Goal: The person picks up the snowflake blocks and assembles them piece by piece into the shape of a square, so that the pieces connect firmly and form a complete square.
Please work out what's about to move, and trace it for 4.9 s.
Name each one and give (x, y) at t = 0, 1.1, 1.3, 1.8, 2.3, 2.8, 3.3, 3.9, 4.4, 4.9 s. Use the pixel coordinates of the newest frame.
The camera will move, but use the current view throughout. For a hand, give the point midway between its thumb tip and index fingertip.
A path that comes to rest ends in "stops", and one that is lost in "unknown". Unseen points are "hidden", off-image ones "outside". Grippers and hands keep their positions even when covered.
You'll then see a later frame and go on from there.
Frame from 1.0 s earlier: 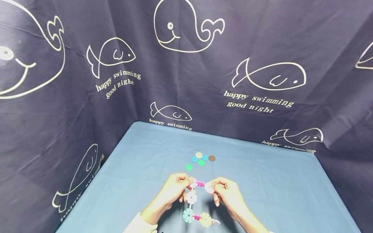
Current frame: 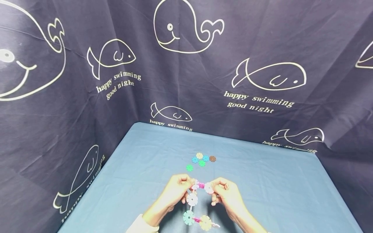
multicolored snowflake block assembly: (192, 200) (189, 216) (186, 215) (181, 213) (185, 215) (183, 211) (185, 212) (186, 213) (185, 216) (184, 212)
white snowflake block: (209, 188) (202, 195) (198, 194) (192, 191) (196, 193) (194, 190) (197, 191) (198, 193) (197, 196) (193, 190)
green snowflake block: (190, 168) (190, 168) (190, 168) (190, 171) (201, 186) (206, 187) (206, 190) (206, 191) (203, 194) (201, 187)
left hand: (198, 187) (204, 195) (200, 194) (193, 191) (197, 193) (196, 190) (199, 192) (200, 194) (200, 195) (196, 191)
right hand: (213, 187) (204, 191) (202, 182) (196, 178) (204, 189) (210, 188) (211, 192) (210, 192) (207, 195) (212, 174)

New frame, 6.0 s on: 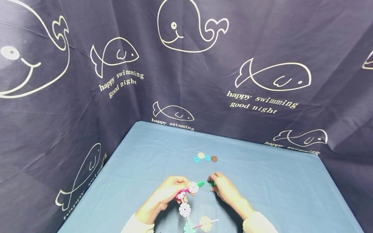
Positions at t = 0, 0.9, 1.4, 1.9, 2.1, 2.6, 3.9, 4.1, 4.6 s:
multicolored snowflake block assembly: (185, 210) (185, 211) (186, 212) (187, 214) (191, 222) (190, 228) (186, 219) (187, 219) (190, 218)
white snowflake block: (194, 188) (195, 189) (195, 190) (196, 192) (197, 198) (193, 204) (186, 193) stops
green snowflake block: (200, 184) (202, 186) (202, 187) (204, 190) (203, 193) (198, 197) (190, 186) stops
green snowflake block: (212, 184) (209, 184) (208, 186) (208, 188) (207, 189) (202, 193) (193, 180) stops
brown snowflake block: (214, 159) (214, 159) (214, 159) (214, 159) (214, 159) (214, 159) (214, 178) (212, 185) (206, 183)
left hand: (196, 188) (196, 190) (198, 191) (198, 193) (201, 193) (206, 195) (196, 184) stops
right hand: (214, 188) (211, 181) (211, 184) (210, 185) (209, 186) (205, 189) (217, 179) (216, 184) (212, 185)

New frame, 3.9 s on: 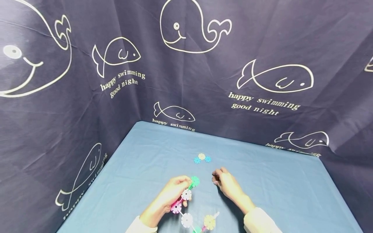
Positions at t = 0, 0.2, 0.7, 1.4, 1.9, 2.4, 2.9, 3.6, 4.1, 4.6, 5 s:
multicolored snowflake block assembly: (187, 220) (187, 221) (191, 220) (194, 222) (195, 222) (196, 223) (196, 223) (190, 215) (192, 219) stops
brown snowflake block: (214, 179) (213, 186) (207, 184) (205, 186) (204, 188) (203, 189) (202, 190) (195, 183) (200, 186) (200, 185) (202, 185)
light blue snowflake block: (208, 159) (208, 159) (208, 159) (208, 159) (208, 159) (208, 159) (208, 159) (208, 159) (214, 180) (216, 184) (210, 189)
left hand: (197, 186) (197, 186) (198, 186) (199, 188) (199, 188) (198, 189) (198, 191) (189, 185) (194, 187) (195, 187) (197, 185)
right hand: (218, 181) (217, 185) (214, 186) (211, 190) (209, 192) (207, 193) (207, 194) (212, 165) (216, 183) (218, 185) (214, 189)

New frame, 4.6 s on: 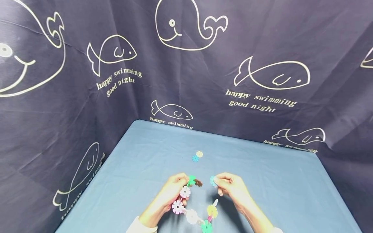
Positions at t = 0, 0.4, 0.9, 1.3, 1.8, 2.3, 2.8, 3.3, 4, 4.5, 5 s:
multicolored snowflake block assembly: (192, 216) (193, 216) (193, 217) (194, 219) (199, 226) (200, 224) (195, 217) (199, 219) (198, 217) (199, 218) (199, 220)
white snowflake block: (185, 192) (186, 192) (187, 192) (187, 194) (189, 200) (189, 199) (182, 195) (186, 196) stops
light blue snowflake block: (213, 181) (208, 187) (207, 187) (206, 189) (207, 192) (205, 188) (199, 181) (202, 182) (202, 181) (203, 182) (203, 184)
blue snowflake block: (195, 158) (195, 158) (195, 158) (195, 158) (195, 158) (195, 158) (195, 160) (201, 167) (212, 181) (212, 182) (211, 185)
left hand: (193, 185) (195, 183) (195, 182) (196, 185) (199, 189) (197, 188) (190, 184) (194, 184) stops
right hand: (216, 182) (212, 187) (211, 186) (210, 187) (210, 189) (208, 181) (199, 167) (209, 180) (216, 182) (215, 184) (214, 187)

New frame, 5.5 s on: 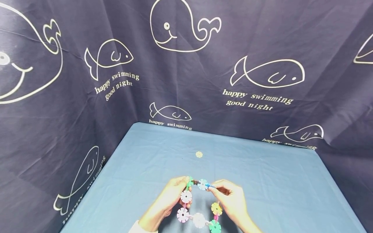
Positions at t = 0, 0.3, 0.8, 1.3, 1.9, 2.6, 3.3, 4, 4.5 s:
multicolored snowflake block assembly: (199, 221) (198, 218) (192, 216) (192, 216) (192, 216) (193, 216) (193, 217) stops
white snowflake block: (186, 197) (184, 195) (178, 195) (178, 194) (178, 194) (179, 194) (179, 194) (180, 196) (182, 196)
green snowflake block: (188, 187) (186, 187) (179, 186) (179, 186) (180, 185) (181, 185) (181, 186) stops
green snowflake block: (190, 182) (187, 181) (180, 180) (180, 180) (182, 179) (182, 179) (183, 179) stops
brown snowflake block: (196, 183) (193, 180) (186, 179) (186, 179) (187, 179) (188, 178) (188, 179) (190, 180) (191, 180)
light blue snowflake block: (203, 184) (200, 181) (193, 180) (193, 179) (194, 179) (195, 179) (195, 179) stops
blue snowflake block: (209, 186) (207, 182) (200, 180) (201, 179) (201, 179) (202, 179) (203, 180) stops
cream snowflake block: (199, 155) (199, 155) (199, 155) (206, 173) (214, 180) (214, 184) stops
left hand: (195, 185) (192, 184) (184, 184) (184, 184) (185, 183) (186, 183) (186, 183) stops
right hand: (213, 188) (215, 177) (205, 157) (209, 174) (219, 179) (217, 183) (216, 179) (216, 180) (218, 182)

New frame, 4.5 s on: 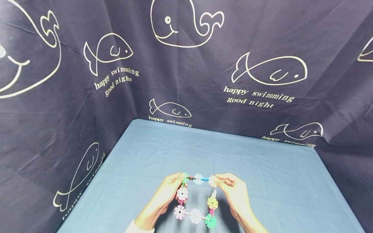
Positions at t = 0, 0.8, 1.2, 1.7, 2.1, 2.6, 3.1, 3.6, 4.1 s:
multicolored snowflake block assembly: (195, 216) (198, 219) (197, 219) (202, 213) (217, 209) (223, 212) stops
white snowflake block: (182, 194) (183, 196) (183, 196) (186, 193) (197, 201) (203, 211) (201, 211) (203, 211) (203, 214)
green snowflake block: (184, 184) (185, 187) (185, 186) (186, 184) (194, 193) (196, 205) (194, 207) stops
green snowflake block: (185, 177) (186, 181) (187, 180) (186, 177) (192, 186) hidden hidden hidden hidden
blue snowflake block: (205, 180) (206, 182) (206, 181) (206, 175) (209, 176) (202, 190) (198, 190) (201, 191) (201, 193)
cream snowflake block: (213, 181) (213, 182) (213, 183) (213, 174) (215, 173) (210, 180) (205, 179) (208, 181) (207, 183)
left hand: (189, 182) (190, 184) (191, 184) (191, 180) (199, 188) (209, 184) (209, 181) (211, 182) (211, 183)
right hand: (219, 179) (218, 180) (218, 179) (224, 180) (221, 183) (221, 186) (219, 189) (218, 191) (218, 192)

